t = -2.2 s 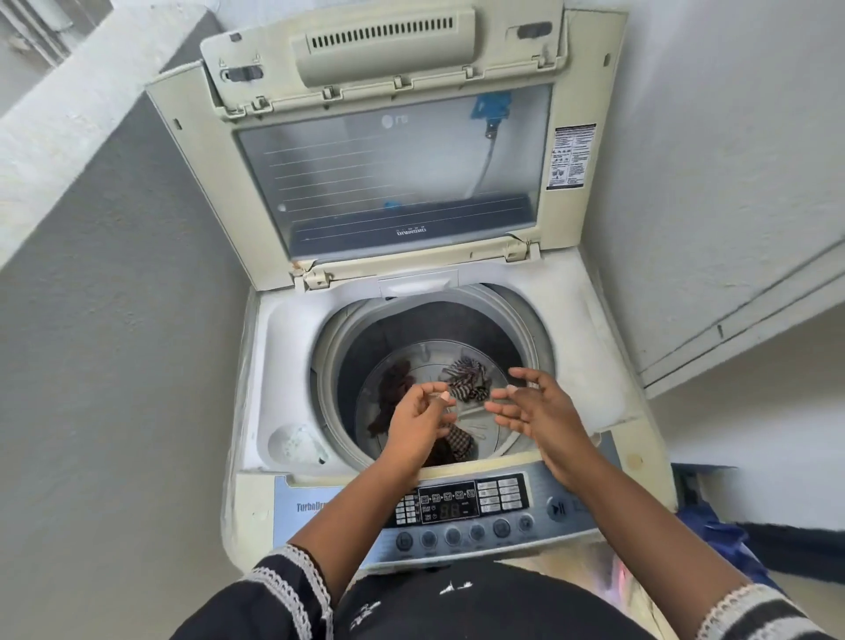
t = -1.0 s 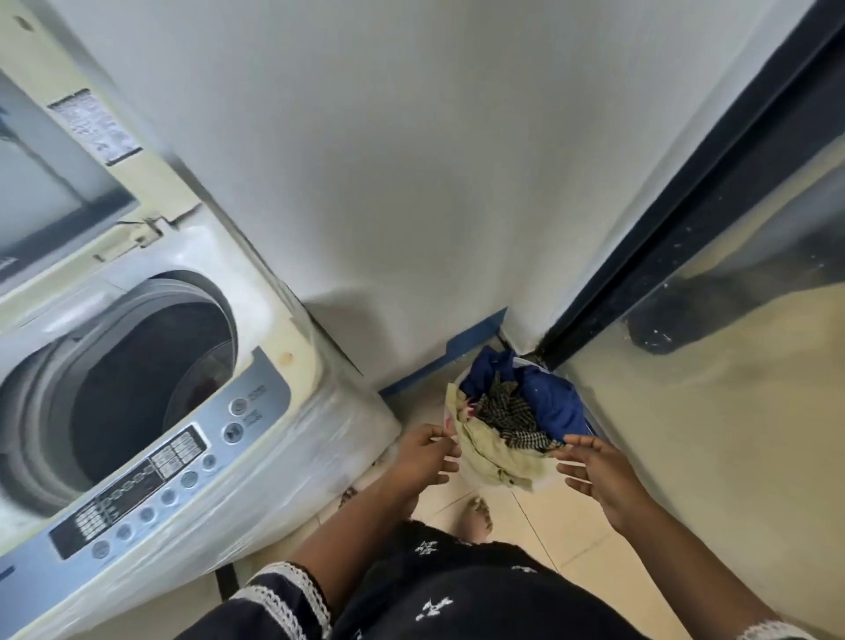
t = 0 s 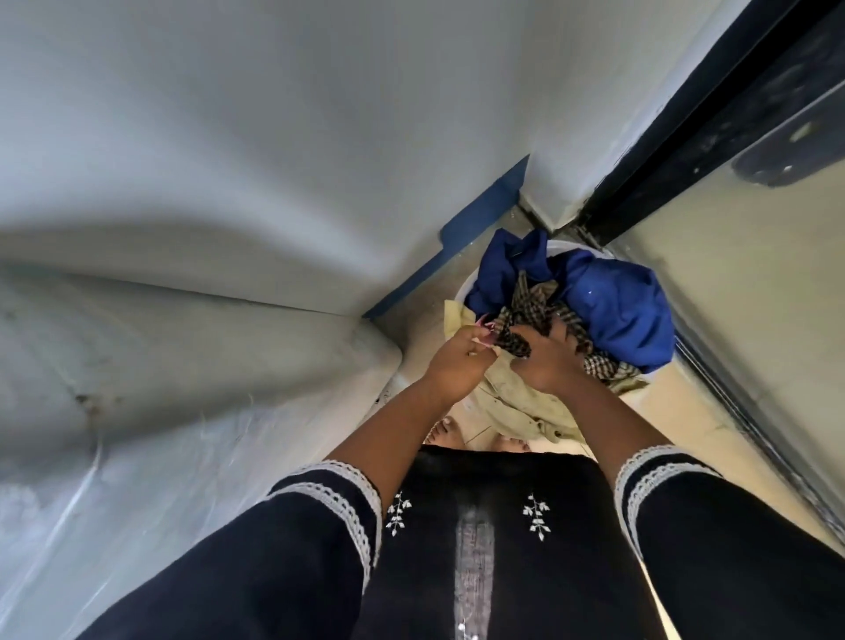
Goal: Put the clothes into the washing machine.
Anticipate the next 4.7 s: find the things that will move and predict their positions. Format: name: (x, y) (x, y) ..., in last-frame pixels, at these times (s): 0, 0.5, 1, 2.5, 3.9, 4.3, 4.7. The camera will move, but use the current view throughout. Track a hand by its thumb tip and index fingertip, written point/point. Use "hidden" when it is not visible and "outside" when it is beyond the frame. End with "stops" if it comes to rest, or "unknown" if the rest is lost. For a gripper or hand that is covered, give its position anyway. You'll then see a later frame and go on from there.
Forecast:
dark brown checked cloth: (533, 314) (540, 348) (585, 523) outside outside (61, 595) outside
left hand: (493, 351)/(490, 335) (485, 392)/(485, 370) (550, 626)/(482, 381) unknown
right hand: (511, 363)/(515, 328) (537, 395)/(541, 363) outside/(736, 584) outside unknown

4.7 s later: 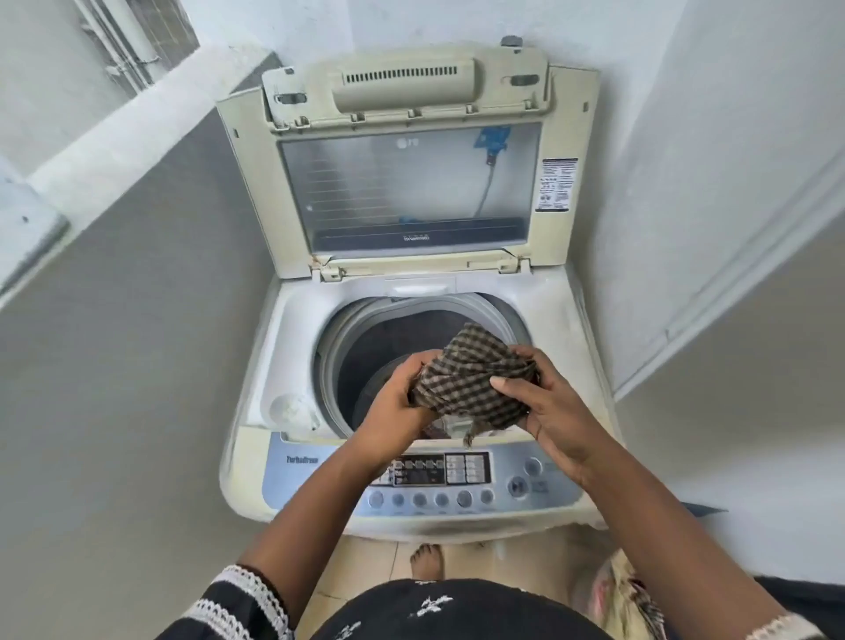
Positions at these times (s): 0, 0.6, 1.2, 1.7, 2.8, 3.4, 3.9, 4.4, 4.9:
dark brown checked cloth: (471, 380) (448, 432) (448, 432) hidden hidden hidden hidden hidden hidden
black and cream checked cloth: (647, 607) (647, 607) (647, 607) (647, 607) outside (665, 624) outside outside outside
left hand: (449, 409)/(452, 361) (409, 391)/(407, 378) (472, 405)/(477, 393) (629, 549)/(636, 533) outside/(679, 636) (666, 636)/(667, 625) outside/(762, 612) outside outside
right hand: (493, 384)/(495, 358) (458, 390)/(464, 373) (534, 419)/(531, 401) (726, 598)/(725, 571) outside outside outside outside outside

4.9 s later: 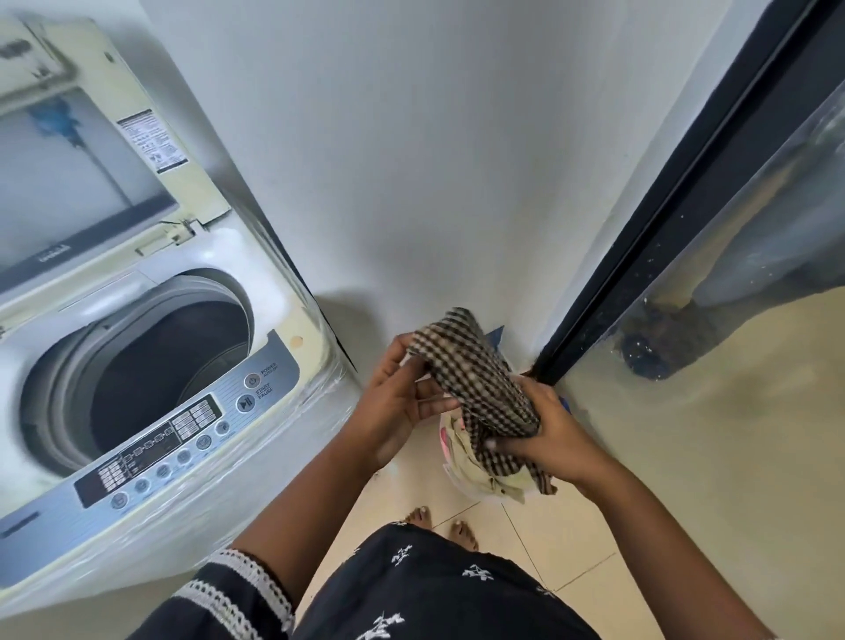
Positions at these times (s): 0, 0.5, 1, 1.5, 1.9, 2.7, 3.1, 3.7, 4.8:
black and cream checked cloth: (478, 385) (445, 397) (310, 387) (70, 321) (67, 367) (34, 398) stops
left hand: (427, 353)/(439, 347) (416, 415)/(427, 401) (307, 396)/(322, 380) (140, 363)/(157, 345) (124, 396)/(114, 401) (125, 403)/(126, 400) (163, 374)/(163, 365) (404, 406)/(406, 398) (458, 457)/(462, 455)
right hand: (488, 447)/(496, 383) (465, 403)/(459, 368) (367, 395)/(370, 368) (189, 349)/(182, 317) (171, 374)/(179, 357) (160, 386)/(153, 378) (219, 360)/(199, 351) (499, 443)/(480, 425) (487, 480)/(491, 464)

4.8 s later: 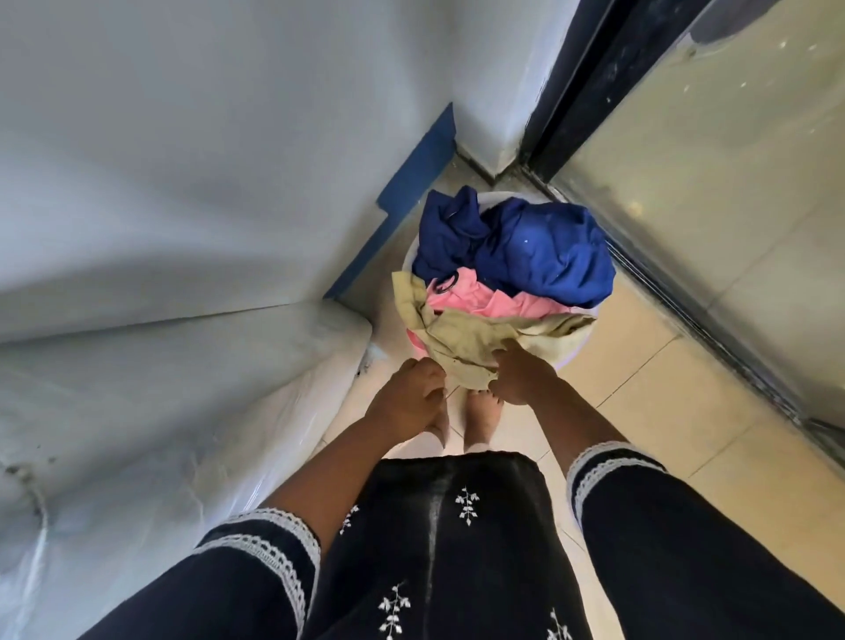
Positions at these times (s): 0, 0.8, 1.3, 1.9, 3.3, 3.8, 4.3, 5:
beige cloth: (478, 339) (368, 511) (413, 451) (398, 457) outside (41, 469) (23, 441) (23, 441)
left hand: (437, 391)/(442, 379) (311, 478)/(338, 513) outside outside outside outside outside outside

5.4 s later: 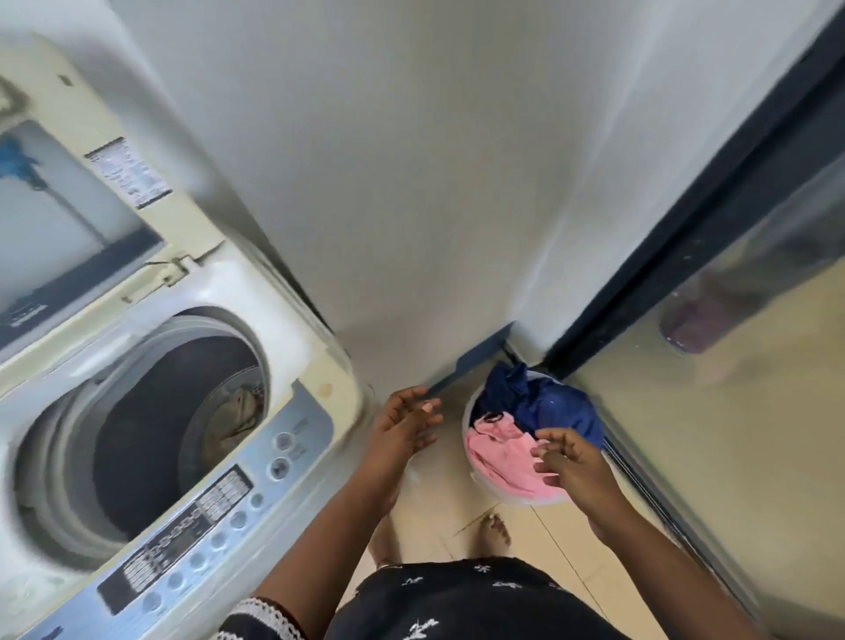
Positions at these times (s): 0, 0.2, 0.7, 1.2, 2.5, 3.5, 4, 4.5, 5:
pink garment: (508, 457) (508, 457) (508, 457) (504, 458) (518, 487) (497, 440) (662, 349) (543, 429) (523, 401)
left hand: (427, 409)/(431, 393) (485, 421)/(483, 406) (523, 456)/(520, 450) (488, 447)/(482, 441) (509, 518)/(502, 465) (377, 398)/(373, 386) (509, 480)/(468, 399) (487, 371)/(484, 372) (468, 344)/(478, 346)
right hand: (544, 459)/(536, 442) (583, 472)/(576, 456) (593, 476)/(588, 467) (516, 451)/(516, 443) (537, 487)/(537, 487) (553, 422)/(546, 402) outside (641, 407)/(623, 331) (560, 385)/(540, 360)

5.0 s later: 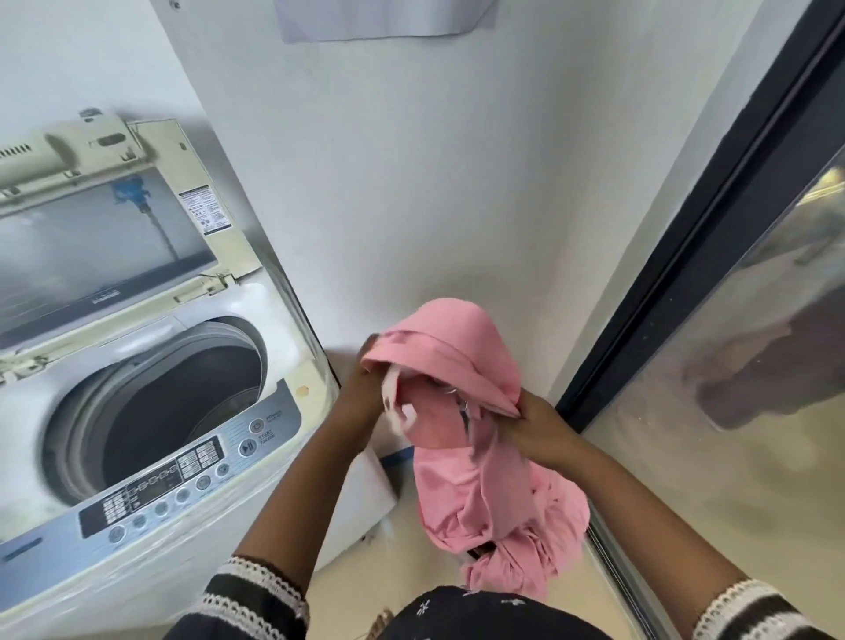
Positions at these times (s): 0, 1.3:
pink garment: (478, 442) (479, 510)
left hand: (403, 353)/(410, 356) (433, 471)/(419, 376)
right hand: (486, 412)/(476, 389) (462, 456)/(442, 389)

